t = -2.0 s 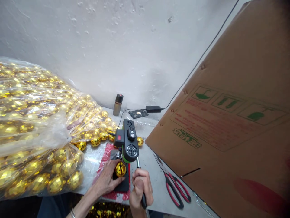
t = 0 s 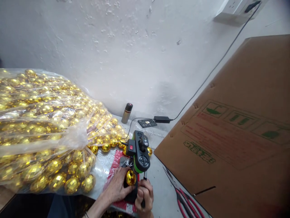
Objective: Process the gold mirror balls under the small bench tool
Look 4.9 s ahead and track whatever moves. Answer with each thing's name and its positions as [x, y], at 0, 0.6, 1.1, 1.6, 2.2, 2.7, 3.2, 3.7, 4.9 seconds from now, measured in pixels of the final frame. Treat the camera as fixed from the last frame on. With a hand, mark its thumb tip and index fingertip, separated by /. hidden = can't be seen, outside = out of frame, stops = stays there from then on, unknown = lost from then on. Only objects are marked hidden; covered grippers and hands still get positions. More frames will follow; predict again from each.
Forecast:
gold mirror ball: [131, 177] [122, 200] hidden hidden hidden hidden hidden hidden hidden
gold mirror ball: [106, 148] [106, 148] [111, 150] [121, 170] [129, 177] [129, 179] stops
drill press lever with black grip: [144, 194] [160, 193] [159, 195] [162, 196] [162, 196] [157, 199] [156, 200] stops
left hand: [132, 187]/[132, 171] [117, 167]/[113, 154] [114, 151]/[111, 147] [125, 168]/[122, 162] [128, 182]/[129, 168] [131, 184]/[130, 171] stops
right hand: [143, 192]/[137, 192] [157, 179]/[148, 187] [157, 181]/[148, 189] [157, 180]/[149, 187] [156, 180]/[149, 188] [155, 187]/[147, 196] [152, 189]/[144, 194] [152, 190]/[143, 195] [152, 191]/[143, 197]

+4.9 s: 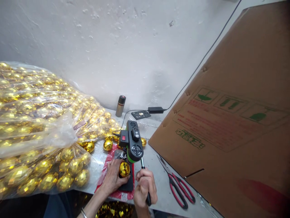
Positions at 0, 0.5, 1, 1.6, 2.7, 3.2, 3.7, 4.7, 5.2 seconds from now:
gold mirror ball: [108, 145] [108, 145] [108, 145] [115, 161] [128, 169] [128, 167] [127, 166] stops
drill press lever with black grip: [146, 188] [144, 188] [151, 184] [152, 184] [152, 185] [147, 187] [148, 190] [147, 189] [141, 190]
right hand: [143, 180]/[135, 186] [142, 179]/[135, 183] [147, 171]/[140, 181] [147, 170]/[140, 179] [147, 171]/[140, 179] [145, 177]/[138, 185] [144, 180]/[136, 186] [146, 179]/[137, 186] [141, 183]/[133, 188]

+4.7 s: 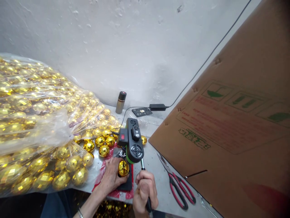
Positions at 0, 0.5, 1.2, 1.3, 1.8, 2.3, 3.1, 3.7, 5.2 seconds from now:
gold mirror ball: [123, 168] [123, 169] [123, 178] [122, 182] [122, 182] [122, 182] hidden hidden hidden
gold mirror ball: [104, 151] [104, 151] [104, 151] [104, 151] [108, 152] [109, 159] [114, 165] [123, 170] [123, 169]
drill press lever with black grip: [146, 193] [139, 191] [154, 186] [154, 189] [149, 189] [150, 189] [149, 190] [149, 190] [146, 191]
left hand: [124, 174]/[124, 163] [124, 174]/[124, 164] [124, 184]/[121, 163] [123, 187]/[117, 161] [109, 153]/[107, 144] [109, 153]/[109, 148] [117, 162]/[115, 156] [124, 173]/[123, 161] [125, 174]/[123, 160]
right hand: [145, 181]/[136, 189] [140, 184]/[132, 189] [149, 170]/[141, 180] [148, 172]/[140, 180] [146, 174]/[138, 186] [146, 175]/[137, 185] [145, 176]/[136, 185] [145, 177]/[138, 185] [143, 181]/[134, 187]

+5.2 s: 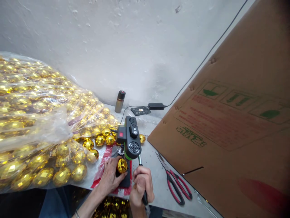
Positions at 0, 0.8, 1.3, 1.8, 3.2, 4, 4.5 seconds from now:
gold mirror ball: [122, 166] [120, 165] [115, 182] hidden hidden hidden hidden
gold mirror ball: [100, 140] [100, 140] [100, 140] [102, 143] [122, 166] stops
drill press lever with black grip: [143, 186] [135, 185] [152, 179] [147, 184] [149, 183] [145, 187] [144, 187]
left hand: [123, 171]/[122, 158] [123, 172]/[122, 159] [122, 185]/[119, 163] [107, 140]/[103, 142] [122, 172]/[121, 158] stops
right hand: [141, 177]/[132, 182] [134, 179]/[127, 182] [148, 161]/[140, 175] [144, 169]/[136, 179] [145, 169]/[136, 175] [141, 176]/[133, 182] [140, 178]/[132, 183]

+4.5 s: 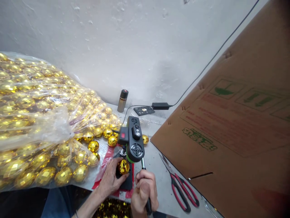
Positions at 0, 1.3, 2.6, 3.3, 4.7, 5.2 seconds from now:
gold mirror ball: [93, 160] [93, 160] [98, 167] [113, 164] [119, 165] [123, 168]
drill press lever with black grip: [147, 193] [139, 191] [149, 190] [154, 188] [155, 190] [154, 190]
left hand: [125, 173]/[123, 160] [126, 173]/[124, 160] [97, 161]/[99, 156] [116, 160]/[112, 153] [121, 169]/[120, 156] [124, 172]/[124, 159]
right hand: [143, 183]/[134, 187] [139, 184]/[130, 189] [145, 175]/[137, 183] [149, 169]/[140, 182] [150, 171]/[141, 183] [149, 173]/[140, 182]

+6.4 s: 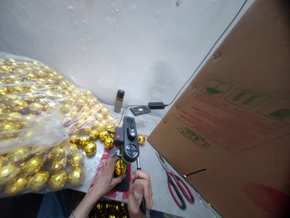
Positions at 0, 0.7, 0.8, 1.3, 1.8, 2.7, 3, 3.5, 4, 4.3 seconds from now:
gold mirror ball: [120, 168] [121, 167] [121, 167] [121, 167] [119, 198] hidden hidden hidden hidden hidden
gold mirror ball: [109, 143] [109, 143] [109, 143] [109, 143] [109, 143] [108, 156] [114, 165] [120, 166] stops
drill press lever with black grip: [141, 193] [141, 191] [141, 191] [132, 187] [148, 187] [148, 188] [148, 187] [147, 188] [142, 193] [142, 193]
left hand: [122, 173]/[121, 162] [122, 174]/[121, 160] [122, 174]/[121, 160] [123, 174]/[122, 160] [111, 157]/[110, 145] [109, 152]/[109, 153] [118, 167]/[115, 156] [121, 172]/[121, 159] [120, 174]/[121, 163] [120, 175]/[121, 164]
right hand: [139, 182]/[130, 188] [139, 181]/[130, 187] [138, 181]/[129, 188] [132, 184]/[126, 184] [143, 169]/[134, 179] [145, 169]/[135, 182] [145, 169]/[136, 182] [143, 171]/[134, 182] [139, 181]/[130, 188] [139, 181]/[130, 188]

